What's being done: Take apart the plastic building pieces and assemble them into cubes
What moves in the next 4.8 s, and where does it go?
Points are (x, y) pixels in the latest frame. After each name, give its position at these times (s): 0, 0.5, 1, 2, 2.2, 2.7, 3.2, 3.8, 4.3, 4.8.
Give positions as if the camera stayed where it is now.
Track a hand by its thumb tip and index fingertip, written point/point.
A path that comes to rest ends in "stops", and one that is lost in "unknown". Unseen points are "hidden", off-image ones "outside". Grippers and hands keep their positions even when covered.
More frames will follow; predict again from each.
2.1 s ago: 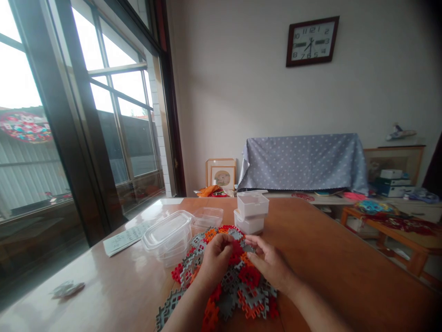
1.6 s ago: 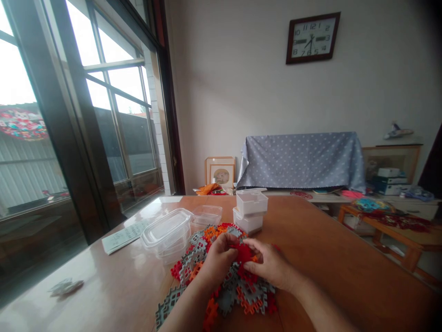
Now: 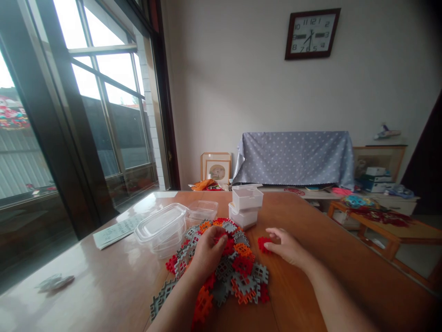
solid gray plastic tile: hidden hidden hidden (223, 251) (223, 251) (223, 251) (223, 251) (223, 249) (229, 244) (237, 246)
left hand: (229, 236)/(228, 234) (259, 322)/(260, 262) (244, 268)/(247, 264) (211, 236)/(211, 229) (213, 240)/(216, 233) (212, 235)/(215, 236) (216, 248)/(222, 244) (221, 258)/(221, 250) (227, 256)/(230, 239) (235, 259)/(236, 242)
right hand: (266, 246)/(264, 231) (256, 245)/(252, 238) (249, 249)/(247, 255) (248, 268)/(245, 259) (245, 268)/(240, 261) (272, 235)/(269, 229) (261, 241)/(256, 236) (252, 246)/(248, 245) (245, 250)/(242, 237) (242, 258)/(240, 237)

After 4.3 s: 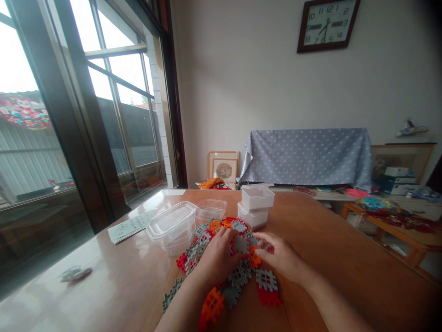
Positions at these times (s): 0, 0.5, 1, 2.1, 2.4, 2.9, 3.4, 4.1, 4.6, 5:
solid gray plastic tile: (241, 244) (249, 247) (255, 245) (276, 248) (279, 263) (274, 263) (253, 266) hidden hidden hidden
left hand: (239, 256)/(242, 239) (248, 261)/(248, 242) (249, 260)/(250, 238) (238, 248)/(240, 243) (237, 248)/(240, 244) (229, 242)/(232, 239) (209, 234)/(213, 233) (217, 240)/(219, 237) (223, 235)/(226, 229) (227, 231)/(228, 226)
right hand: (257, 251)/(253, 237) (254, 260)/(251, 238) (261, 255)/(256, 237) (281, 256)/(276, 246) (287, 271)/(281, 260) (282, 274)/(276, 262) (259, 274)/(252, 252) (235, 299)/(229, 252) (241, 258)/(236, 249) (249, 243)/(248, 251)

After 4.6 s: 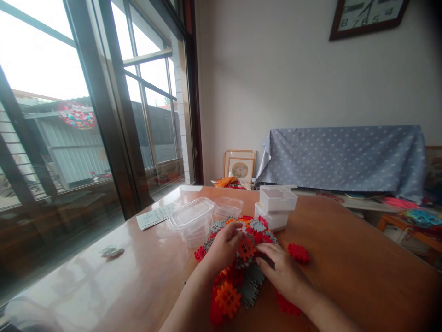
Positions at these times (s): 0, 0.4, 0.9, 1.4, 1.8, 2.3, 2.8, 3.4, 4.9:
solid gray plastic tile: hidden hidden hidden hidden hidden hidden hidden (290, 271) (274, 265)
solid gray plastic tile: hidden hidden hidden hidden (244, 244) (252, 239) (257, 243) (254, 242) (250, 242)
left hand: (242, 233)/(244, 227) (246, 229)/(247, 225) (243, 233)/(246, 230) (237, 259)/(246, 241) (241, 256)/(244, 236) (240, 242)/(245, 237) (243, 243)/(248, 243) (247, 247)/(252, 244) (250, 253)/(250, 247)
right hand: (259, 258)/(254, 249) (268, 244)/(267, 252) (275, 237)/(271, 246) (269, 244)/(266, 249) (262, 253)/(258, 248) (266, 248)/(262, 237) (273, 240)/(267, 240) (306, 242)/(308, 226) (272, 260)/(270, 252)

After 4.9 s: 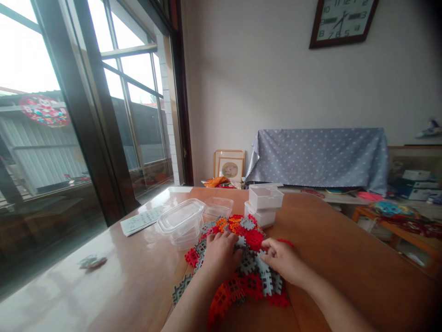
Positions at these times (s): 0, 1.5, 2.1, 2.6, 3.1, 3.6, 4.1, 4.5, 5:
solid gray plastic tile: (263, 262) (291, 274) (293, 277) stops
solid gray plastic tile: (240, 241) (240, 241) (240, 237) (277, 264) (293, 266) (291, 271) stops
left hand: (240, 252)/(240, 246) (238, 246)/(236, 244) (240, 245)/(240, 236) (276, 278)/(279, 257) (259, 251)/(260, 241) (248, 242)/(248, 236) (237, 235)/(237, 231) (241, 259)/(242, 247) (230, 238)/(233, 235)
right hand: (261, 257)/(259, 249) (292, 270)/(294, 265) (286, 257)/(283, 254) (279, 278)/(272, 251) (299, 276)/(289, 254) (299, 286)/(286, 263) (295, 283)/(286, 267) (292, 279)/(285, 263) (291, 257)/(286, 250)

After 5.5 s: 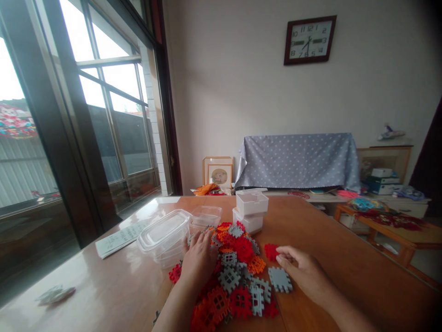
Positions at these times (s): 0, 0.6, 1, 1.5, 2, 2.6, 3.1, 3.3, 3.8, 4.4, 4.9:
solid gray plastic tile: hidden hidden hidden hidden (219, 233) (262, 267) (281, 265) (280, 274) (281, 277) stops
left hand: (215, 248)/(216, 234) (213, 244)/(216, 235) (217, 243)/(219, 230) (220, 245)/(221, 238) (217, 234)/(216, 240) (260, 258)/(256, 259) (244, 249)/(241, 248) (244, 251)/(242, 251) (244, 251)/(242, 253) (243, 252)/(242, 254) (241, 250)/(240, 249)
right hand: (279, 258)/(275, 253) (279, 254)/(273, 253) (281, 252)/(276, 253) (280, 252)/(275, 256) (279, 252)/(274, 253) (268, 286)/(260, 254) (288, 276)/(280, 257) (287, 286)/(278, 267) (290, 292)/(282, 275) (293, 292)/(281, 273) (289, 286)/(278, 261)

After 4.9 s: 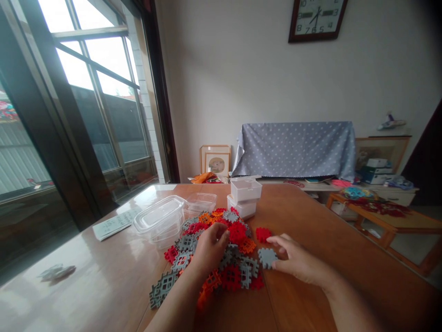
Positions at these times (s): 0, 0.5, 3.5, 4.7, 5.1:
left hand: (230, 232)/(230, 232) (231, 251)/(228, 241) (189, 216)/(196, 216) (191, 215)/(199, 218) (193, 216)/(200, 217)
right hand: (274, 263)/(266, 242) (268, 242)/(266, 235) unknown

